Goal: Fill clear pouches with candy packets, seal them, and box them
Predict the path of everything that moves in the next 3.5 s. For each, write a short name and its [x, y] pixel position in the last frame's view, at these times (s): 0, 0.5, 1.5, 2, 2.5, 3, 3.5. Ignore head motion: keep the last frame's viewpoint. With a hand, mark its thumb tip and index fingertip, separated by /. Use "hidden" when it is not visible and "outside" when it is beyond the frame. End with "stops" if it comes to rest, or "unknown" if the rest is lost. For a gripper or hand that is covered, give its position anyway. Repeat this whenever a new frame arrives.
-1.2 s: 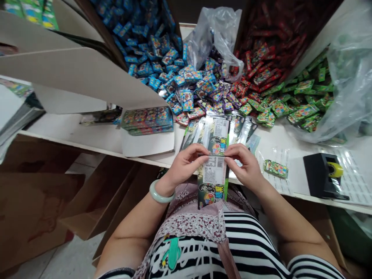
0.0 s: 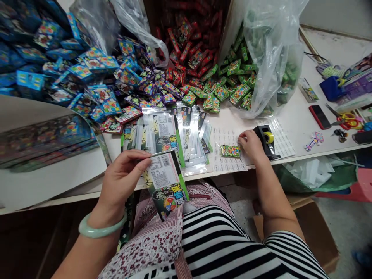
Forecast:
black and green printed pouch: [166, 183] [159, 194] [155, 192] [145, 150] [151, 144] [153, 148] [163, 147]
green candy packet: hidden hidden hidden [218, 93] [219, 91] [196, 132] hidden
left hand: [149, 161]/[146, 159] [153, 164]/[151, 165] [151, 167]/[148, 157] [107, 147]/[104, 142] [130, 156]/[120, 148] [135, 175]/[117, 158] [162, 162]/[152, 133]
right hand: [240, 138]/[239, 138] [162, 165]/[171, 161] unknown

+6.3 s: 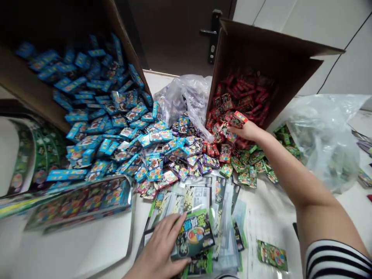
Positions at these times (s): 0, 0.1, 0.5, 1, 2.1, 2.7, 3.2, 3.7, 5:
black and green printed pouch: [187, 235] [188, 239] [181, 253] outside [179, 267] [185, 274] [181, 277] [180, 275] [162, 270]
red candy packet: [237, 121] [227, 143] [225, 157] [222, 206] [227, 212] [221, 267] [217, 270] [205, 265] hidden
left hand: [181, 252]/[184, 216] [183, 255]/[185, 216] [179, 273]/[176, 230] outside/[164, 257] outside/[171, 246] outside/[180, 251] outside/[175, 255] outside/[175, 247] outside/[153, 249]
right hand: [224, 131]/[225, 127] [221, 143]/[221, 136] [221, 161]/[220, 155] [225, 205]/[224, 200] [228, 227]/[223, 211] outside/[216, 268] outside/[213, 273] outside/[201, 256] [194, 159]/[198, 153]

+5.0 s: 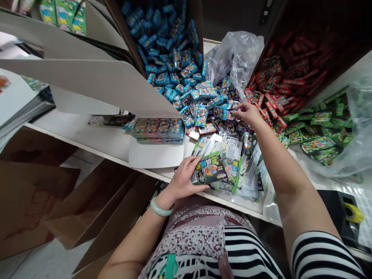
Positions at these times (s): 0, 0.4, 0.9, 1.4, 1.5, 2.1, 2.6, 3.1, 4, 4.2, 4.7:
black and green printed pouch: [206, 170] [207, 169] [205, 173] [214, 177] [217, 178] [220, 176] [207, 172] [200, 170] [211, 176] [216, 182] [215, 181]
purple candy packet: [234, 106] [235, 150] [231, 165] [243, 180] [243, 179] [243, 175] hidden hidden hidden hidden hidden
blue candy packet: hidden [219, 130] [219, 130] [219, 130] [219, 130] [219, 130] [219, 130] [221, 126] [242, 171] [241, 182] [240, 180]
left hand: [208, 186]/[203, 155] [208, 186]/[203, 156] [207, 190]/[202, 159] [212, 195]/[213, 162] [213, 197]/[215, 163] [216, 194]/[214, 162] [209, 189]/[204, 158] [201, 186]/[195, 156] [209, 193]/[207, 161] [213, 200]/[214, 167] [212, 200]/[214, 167]
right hand: [232, 114]/[235, 111] [241, 149]/[246, 151] [239, 175]/[223, 162] [246, 190]/[234, 167] [245, 189]/[232, 166] [236, 195]/[231, 159] [231, 137]/[231, 132] [224, 131]/[224, 126] [242, 181]/[239, 159] [243, 191]/[233, 172] [243, 189]/[232, 171]

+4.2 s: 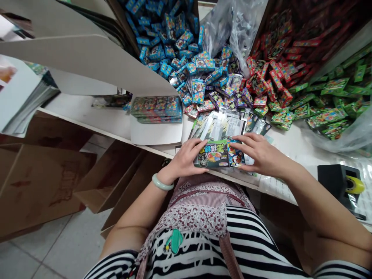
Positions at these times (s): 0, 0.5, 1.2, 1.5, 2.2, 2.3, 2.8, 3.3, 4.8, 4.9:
black and green printed pouch: [210, 154] [210, 154] [210, 154] [213, 153] [216, 167] [216, 167] [215, 168] [214, 167] [212, 175] [213, 175]
blue candy packet: [235, 154] [235, 152] [233, 152] [234, 150] [220, 146] [221, 146] [218, 146] [216, 146] [214, 153] [215, 152]
left hand: [209, 171]/[209, 139] [208, 171]/[209, 140] [208, 172]/[207, 141] [210, 171]/[208, 140] [213, 159]/[207, 139] [213, 161]/[209, 141] [210, 146]/[210, 145] [208, 146]/[211, 143] [212, 149]/[206, 151] [211, 149]/[208, 152]
right hand: [237, 163]/[228, 145] [237, 161]/[227, 144] [233, 164]/[226, 144] [230, 168]/[226, 137] [232, 150]/[240, 138] [232, 152]/[234, 144] [229, 147]/[224, 148] [225, 150]/[226, 149] [223, 155]/[223, 155] [224, 154]/[224, 154]

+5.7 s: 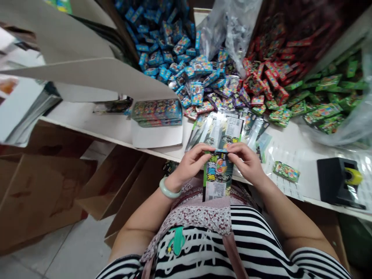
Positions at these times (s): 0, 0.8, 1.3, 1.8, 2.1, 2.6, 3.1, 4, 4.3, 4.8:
black and green printed pouch: [217, 176] [224, 170] [227, 171] [217, 171] [214, 170] [212, 170] [151, 110] [151, 107] stops
black and green printed pouch: [231, 133] [231, 133] [231, 133] [231, 133] [231, 133] [231, 133] [231, 133] [229, 140] [231, 140] [225, 130]
left hand: [210, 155]/[213, 150] [214, 146]/[214, 144] [221, 149]/[218, 146] [216, 147]/[216, 149] [219, 149]/[213, 148] [203, 169]/[208, 159] [152, 118]/[157, 105] [227, 163]/[224, 138] [228, 157]/[225, 135] [215, 137]/[218, 124]
right hand: [228, 154]/[226, 154] [294, 150]/[291, 148] [297, 149]/[298, 150] [218, 146]/[224, 146] [215, 146]/[222, 145] [219, 144]/[221, 145] [222, 146]/[224, 147] [222, 133]/[228, 120] [230, 121]/[236, 120] [227, 126]/[230, 127]

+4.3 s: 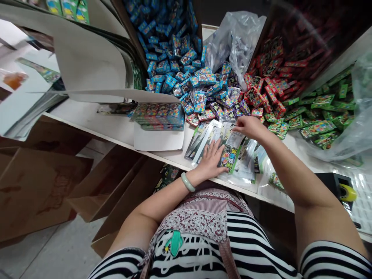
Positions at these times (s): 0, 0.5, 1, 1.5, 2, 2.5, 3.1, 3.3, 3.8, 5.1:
black and green printed pouch: [232, 149] [228, 140] [215, 148] [217, 154] [219, 175] [214, 185] [209, 184] [206, 187] [211, 186] [224, 181]
left hand: [228, 166]/[226, 144] [217, 145]/[221, 134] [207, 142]/[206, 136] [209, 164]/[212, 151] [214, 169]/[213, 143] [208, 158]/[205, 161] [212, 159]/[206, 158] [208, 160]/[203, 162] [210, 164]/[210, 163] [215, 157]/[213, 157]
right hand: [232, 131]/[238, 130] [230, 137]/[232, 138] [216, 155]/[217, 147] [221, 161]/[227, 159] [235, 163]/[244, 144] [232, 162]/[232, 165] [221, 160]/[224, 160] [219, 161]/[224, 165] [226, 167]/[225, 163] [295, 158]/[296, 160]

